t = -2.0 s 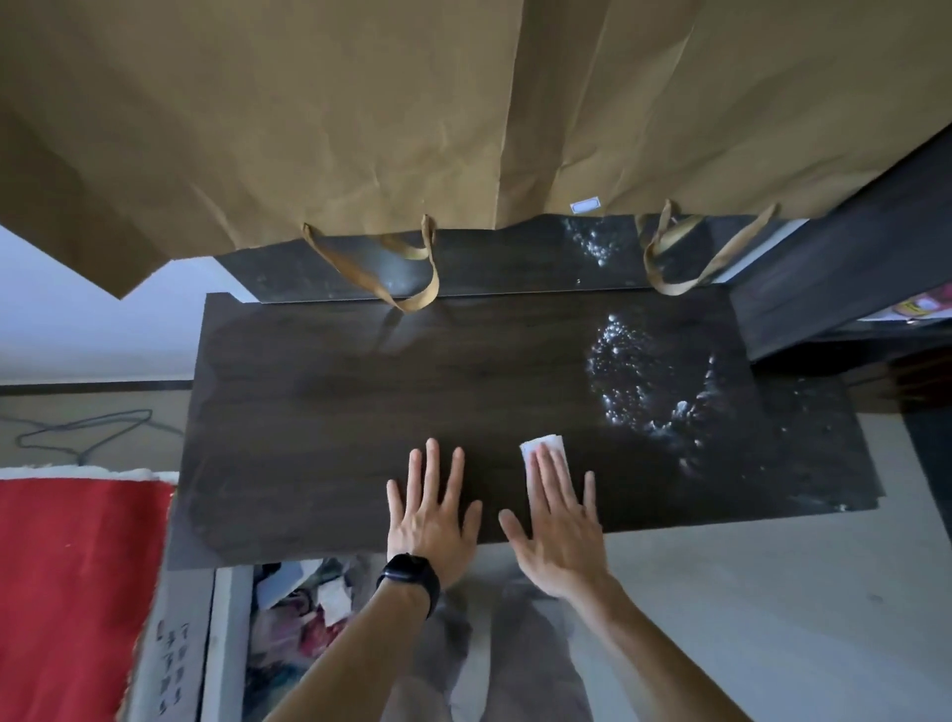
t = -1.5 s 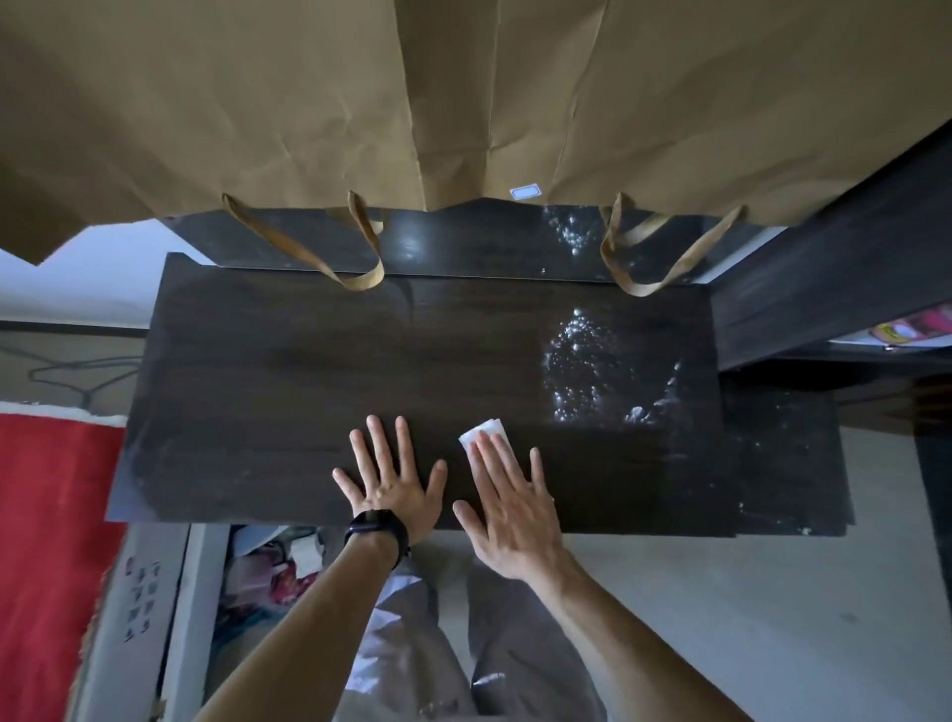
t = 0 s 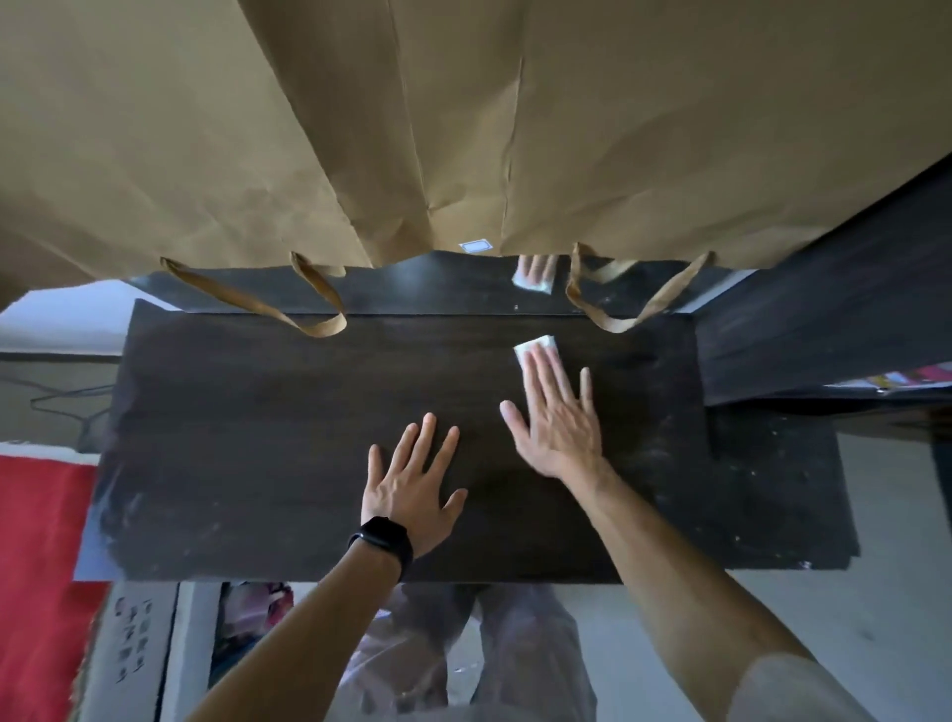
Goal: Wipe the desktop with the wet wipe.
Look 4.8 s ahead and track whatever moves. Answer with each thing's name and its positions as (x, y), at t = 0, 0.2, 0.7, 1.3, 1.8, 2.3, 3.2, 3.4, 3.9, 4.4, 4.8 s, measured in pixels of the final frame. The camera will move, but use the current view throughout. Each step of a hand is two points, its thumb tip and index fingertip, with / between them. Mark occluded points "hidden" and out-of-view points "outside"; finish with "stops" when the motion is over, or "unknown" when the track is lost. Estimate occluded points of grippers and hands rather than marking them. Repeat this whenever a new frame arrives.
white wet wipe: (537, 353) (634, 355) (623, 361) (689, 418) (645, 402) (634, 479) (591, 340) (377, 440) (416, 382) (336, 507) (593, 498)
left hand: (464, 484)/(452, 422) (463, 485)/(452, 423) (462, 488)/(451, 426) (460, 488)/(453, 426) (460, 490)/(452, 429) (463, 492)/(454, 430) (398, 492)/(380, 438) (310, 548)/(284, 498) (232, 606)/(208, 563) (248, 598)/(239, 548) (448, 576)/(448, 520)
right hand: (513, 398)/(541, 350) (580, 376)/(628, 352) (571, 381)/(617, 361) (631, 411)/(684, 417) (596, 416)/(643, 403) (567, 492)/(628, 476) (544, 380)/(581, 336) (365, 511)/(369, 448) (382, 434)/(412, 388) (335, 568)/(334, 515) (546, 535)/(587, 498)

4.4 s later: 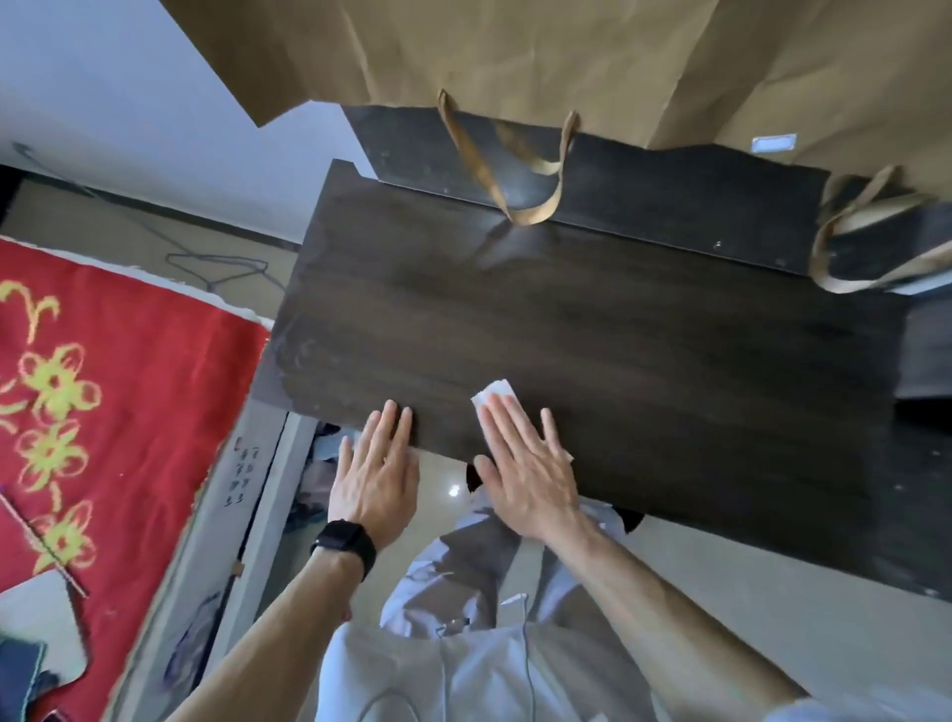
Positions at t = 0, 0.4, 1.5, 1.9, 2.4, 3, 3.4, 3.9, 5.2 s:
white wet wipe: (497, 397) (763, 458) (916, 471) (870, 519) (793, 568) (802, 547) (830, 491) (794, 510) (824, 420)
left hand: (407, 455)/(401, 411) (590, 491)/(597, 440) (810, 544)/(788, 490) (884, 523)/(883, 469) (884, 517)/(890, 461) (882, 516)/(888, 462) (880, 515)/(887, 462) (879, 515)/(885, 462) (886, 518)/(887, 463)
right hand: (488, 452)/(492, 405) (701, 480)/(751, 457) (889, 505)/(906, 470) (863, 552)/(844, 516) (798, 556)/(808, 512) (808, 562)/(813, 528) (833, 501)/(822, 491) (789, 551)/(789, 524) (808, 468)/(824, 424)

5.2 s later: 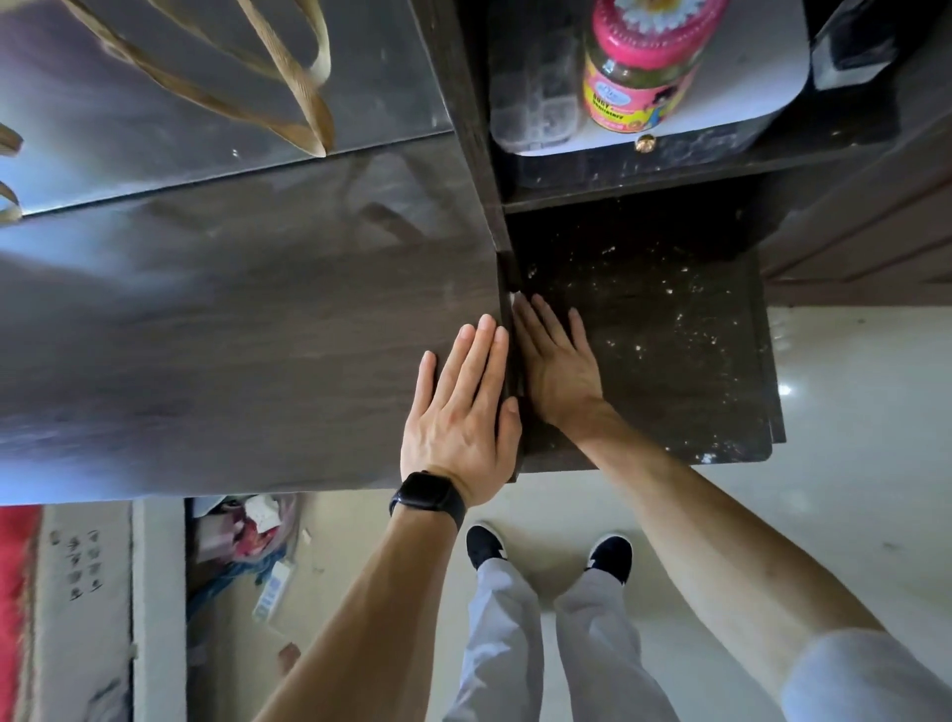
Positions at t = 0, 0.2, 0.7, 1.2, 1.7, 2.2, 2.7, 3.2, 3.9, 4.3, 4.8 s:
white wet wipe: (515, 302) (534, 325) (566, 398) (556, 394) (553, 430) (597, 420) (621, 423) (704, 305) (671, 289) (521, 250) (556, 287)
left hand: (506, 399)/(494, 333) (502, 399)/(491, 333) (502, 394)/(491, 327) (504, 397)/(493, 328) (503, 397)/(492, 328) (504, 396)/(494, 327) (505, 398)/(494, 327) (495, 380)/(480, 311) (505, 396)/(494, 328) stops
right hand: (519, 363)/(517, 306) (538, 350)/(549, 292) (574, 440)/(580, 393) (559, 449)/(573, 399) (568, 479)/(565, 427) (577, 475)/(609, 427) (609, 478)/(636, 427) (654, 355)/(708, 325) (638, 340)/(676, 297) (523, 309)/(532, 254) (552, 340)/(567, 291)

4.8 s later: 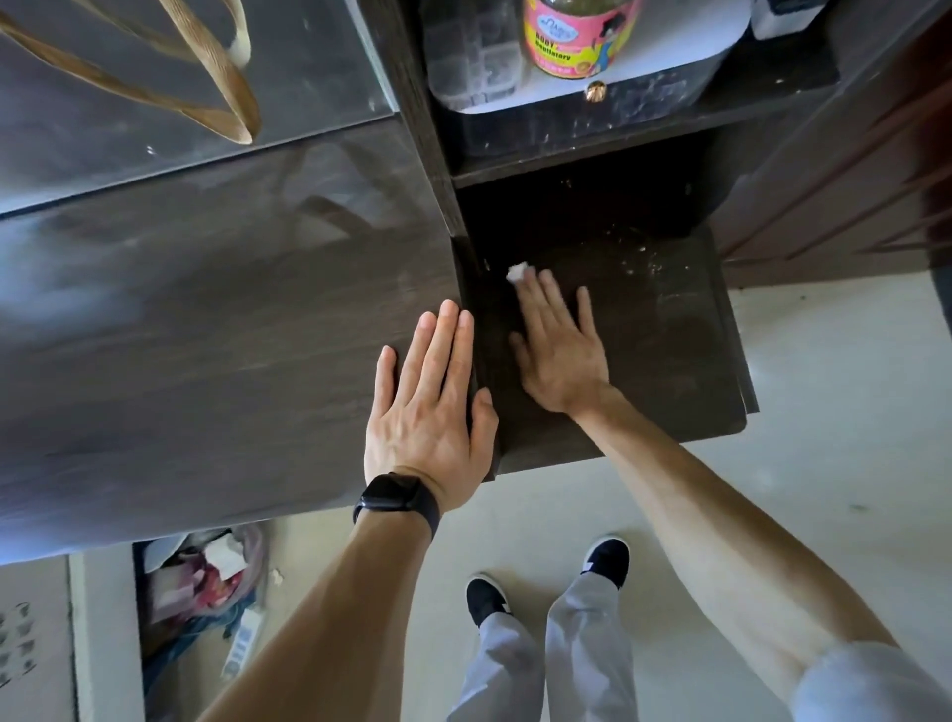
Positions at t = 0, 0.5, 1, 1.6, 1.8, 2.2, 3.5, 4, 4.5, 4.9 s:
white wet wipe: (518, 275) (482, 229) (645, 257) (699, 279) (605, 321) (745, 313) (501, 353) (549, 254) (483, 286) (477, 228)
right hand: (519, 331)/(530, 279) (491, 278)/(490, 229) (578, 295)/(645, 272) (635, 318)/(696, 295) (558, 377)/(610, 332) (686, 342)/(753, 328) (510, 417)/(518, 358) (534, 316)/(548, 259) (503, 335)/(492, 281) (491, 256)/(480, 230)

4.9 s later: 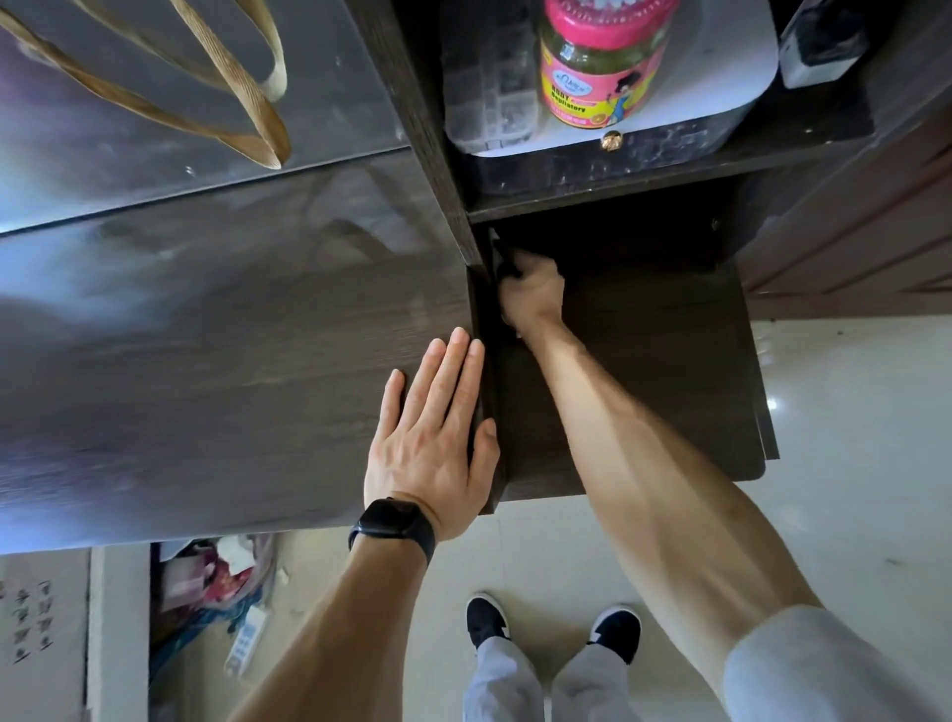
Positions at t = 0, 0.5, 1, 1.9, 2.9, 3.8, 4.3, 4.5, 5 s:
white wet wipe: (497, 253) (474, 319) (478, 297) (493, 340) (511, 460) (589, 393) (749, 441) (783, 519) hidden
left hand: (482, 420)/(468, 346) (482, 420)/(468, 346) (479, 424)/(467, 348) (476, 423)/(463, 347) (479, 423)/(464, 345) (479, 423)/(465, 349) (480, 420)/(468, 348) (483, 421)/(467, 358) outside
right hand: (509, 282)/(500, 256) (498, 364)/(483, 324) (495, 341)/(479, 295) (498, 358)/(497, 301) (552, 488)/(518, 445) (622, 437)/(598, 389) (753, 486)/(761, 453) (810, 538)/(799, 526) unknown

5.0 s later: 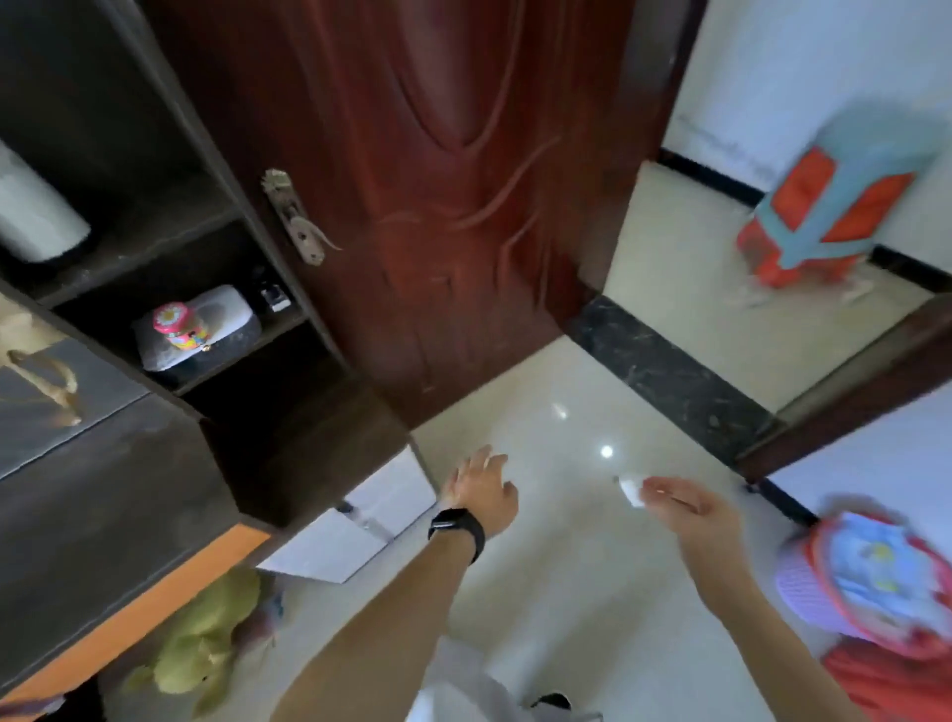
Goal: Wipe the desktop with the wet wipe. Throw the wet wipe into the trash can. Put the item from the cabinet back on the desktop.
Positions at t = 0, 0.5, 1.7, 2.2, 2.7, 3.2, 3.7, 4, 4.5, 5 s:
white wet wipe: (632, 490) outside outside hidden hidden hidden hidden hidden hidden hidden
small jar with pink daisy lid: (180, 326) (180, 326) (180, 326) (180, 326) (180, 326) (180, 326) (180, 326) (180, 326) (197, 315) (213, 312)
clear plastic compartment box: (153, 344) (153, 344) (153, 344) (153, 344) (153, 344) (153, 344) (153, 344) (153, 344) (171, 342) (181, 339)
left hand: (510, 481)/(504, 452) (944, 508)/(946, 477) outside outside (518, 425)/(474, 390) (229, 443)/(203, 425) (157, 345)/(178, 370) (159, 334)/(192, 355) (175, 351)/(195, 358) (185, 352)/(201, 365)
right hand: (636, 493)/(642, 495) outside outside outside (654, 364)/(624, 344) (370, 362)/(343, 347) (215, 332)/(216, 286) (183, 338)/(205, 294) (182, 335)/(207, 298) (192, 330)/(220, 300)

